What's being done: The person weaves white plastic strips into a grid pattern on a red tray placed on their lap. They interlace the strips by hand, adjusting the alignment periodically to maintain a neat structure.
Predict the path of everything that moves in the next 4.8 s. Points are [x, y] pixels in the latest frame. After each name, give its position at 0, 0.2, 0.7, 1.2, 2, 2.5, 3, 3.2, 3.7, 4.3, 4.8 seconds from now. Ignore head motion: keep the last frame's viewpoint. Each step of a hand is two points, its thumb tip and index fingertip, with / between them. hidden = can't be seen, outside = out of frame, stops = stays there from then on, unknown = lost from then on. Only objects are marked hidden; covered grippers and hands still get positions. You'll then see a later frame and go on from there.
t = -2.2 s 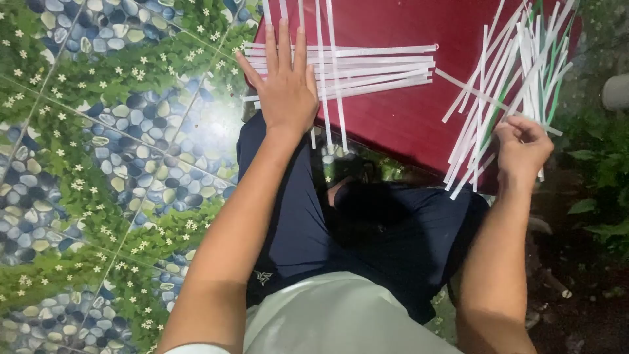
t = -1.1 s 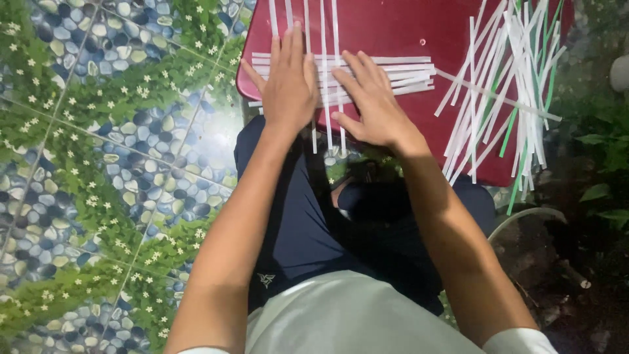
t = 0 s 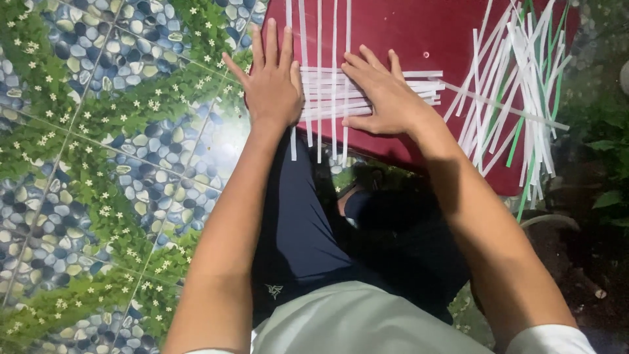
woven grid of white plastic strips: [326, 93] [326, 93] [323, 89] [335, 90] [343, 95] [347, 93] [352, 85] stops
left hand: [295, 61]/[286, 25] [295, 60]/[288, 24] [298, 60]/[290, 24] [298, 59]/[292, 21] [304, 62]/[286, 26] [368, 96]/[369, 60] [365, 91]/[361, 51] [366, 94]/[363, 53] [363, 93]/[362, 57] [363, 95]/[362, 58] [359, 92]/[363, 58]
right hand: [344, 124]/[341, 65] [331, 122]/[329, 63] [322, 115]/[328, 64] [392, 135]/[405, 98] [373, 115]/[392, 80] [358, 106]/[366, 70] [358, 103]/[365, 62] [355, 106]/[365, 59] [356, 108]/[363, 79] [358, 108]/[365, 81] [394, 120]/[398, 93]

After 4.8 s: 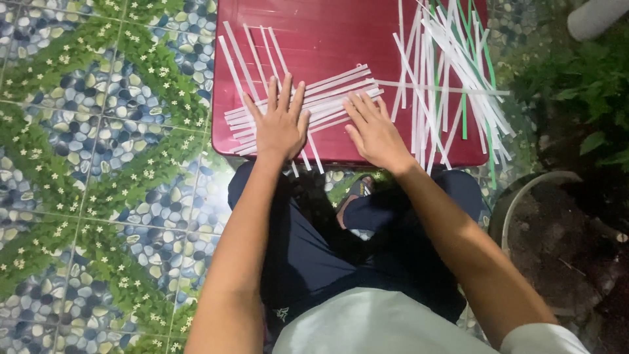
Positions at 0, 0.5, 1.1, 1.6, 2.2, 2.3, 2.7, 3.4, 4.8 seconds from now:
right hand: [346, 126]/[342, 103] [347, 129]/[345, 106] [346, 124]/[345, 100] [329, 125]/[330, 105] [334, 120]/[329, 107] [330, 120]/[328, 106] [327, 120]/[327, 101] [330, 124]/[327, 103] [331, 145]/[331, 112]

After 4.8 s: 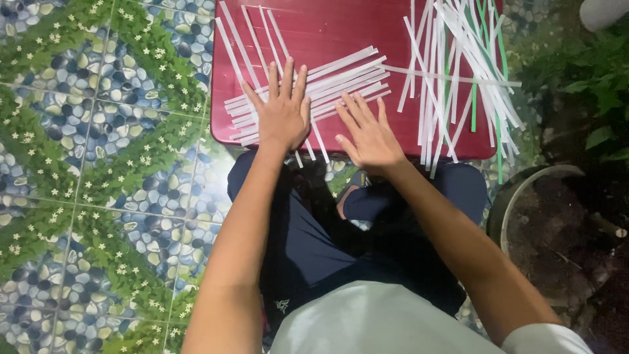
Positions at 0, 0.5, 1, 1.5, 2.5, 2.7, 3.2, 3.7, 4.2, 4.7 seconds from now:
single white plastic strip: hidden hidden [428, 97] [432, 114] [466, 210] [363, 233] [397, 155] [391, 153] [388, 152] [375, 156]
left hand: [310, 95]/[305, 65] [311, 95]/[306, 65] [310, 95]/[306, 63] [306, 97]/[302, 63] [309, 108]/[303, 75] stops
right hand: [335, 135]/[336, 101] [383, 126]/[393, 92] [411, 163]/[411, 141] [431, 162]/[430, 155] [487, 118]/[472, 116] [349, 208]/[335, 187] [376, 114]/[372, 115] [371, 111]/[369, 106] [364, 116]/[364, 110] [346, 117]/[344, 113]

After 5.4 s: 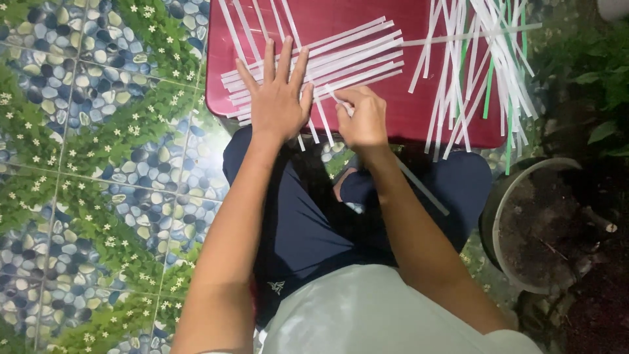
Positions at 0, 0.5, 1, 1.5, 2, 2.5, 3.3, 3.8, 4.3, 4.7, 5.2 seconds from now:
single white plastic strip: [387, 152] [399, 147] [378, 135] [367, 131] [365, 132] [366, 133] [394, 132] [398, 130] [364, 132] [356, 134] [356, 134]
left hand: [313, 82]/[307, 45] [313, 82]/[307, 45] [313, 82]/[306, 45] [312, 81]/[306, 44] [313, 82]/[322, 52] stops
right hand: [340, 103]/[335, 92] [344, 103]/[336, 93] [357, 91]/[357, 85] [346, 92]/[358, 88] [345, 92]/[360, 94] [338, 87]/[347, 85] [349, 89]/[355, 83] [357, 85]/[361, 78] [344, 89]/[349, 86] [362, 76]/[362, 73] [368, 60]/[386, 49]

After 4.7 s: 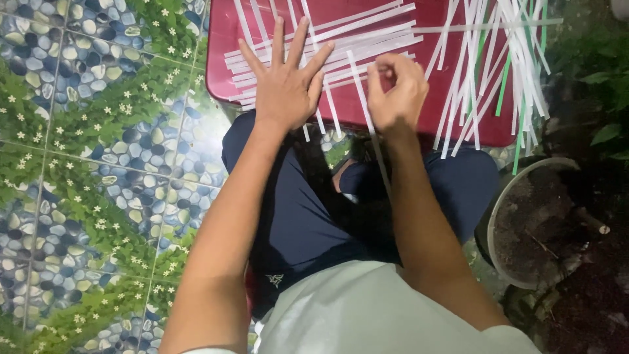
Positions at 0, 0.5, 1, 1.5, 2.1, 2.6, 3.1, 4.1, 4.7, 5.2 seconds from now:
single white plastic strip: [371, 130] [371, 130] [371, 130] [371, 130] [371, 130] [371, 130] [371, 130] [371, 130] [370, 115] [370, 118]
right hand: [375, 66]/[376, 62] [380, 48]/[401, 37] [403, 40]/[424, 22] [396, 39]/[412, 34] [399, 38]/[423, 23] [365, 52]/[371, 35] [357, 50]/[366, 35] [374, 90]/[386, 86] [373, 128]/[373, 112] [374, 131]/[374, 116]

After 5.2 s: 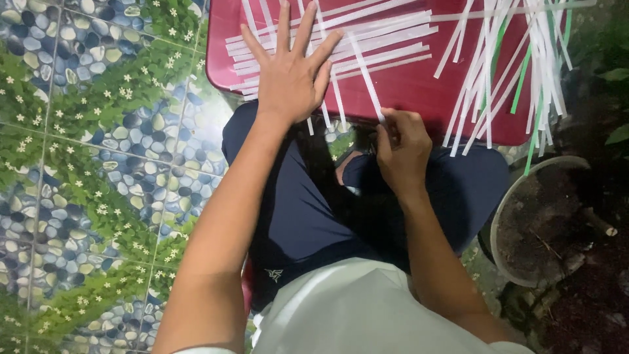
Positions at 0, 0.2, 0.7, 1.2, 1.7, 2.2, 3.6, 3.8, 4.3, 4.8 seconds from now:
right hand: [383, 127]/[383, 111] [383, 127]/[383, 112] [384, 126]/[384, 113] [385, 127]/[386, 114] [381, 127]/[383, 111] [383, 129]/[385, 117] [381, 127]/[380, 110] [384, 114]/[386, 106] [423, 17]/[430, 2] [431, 8]/outside

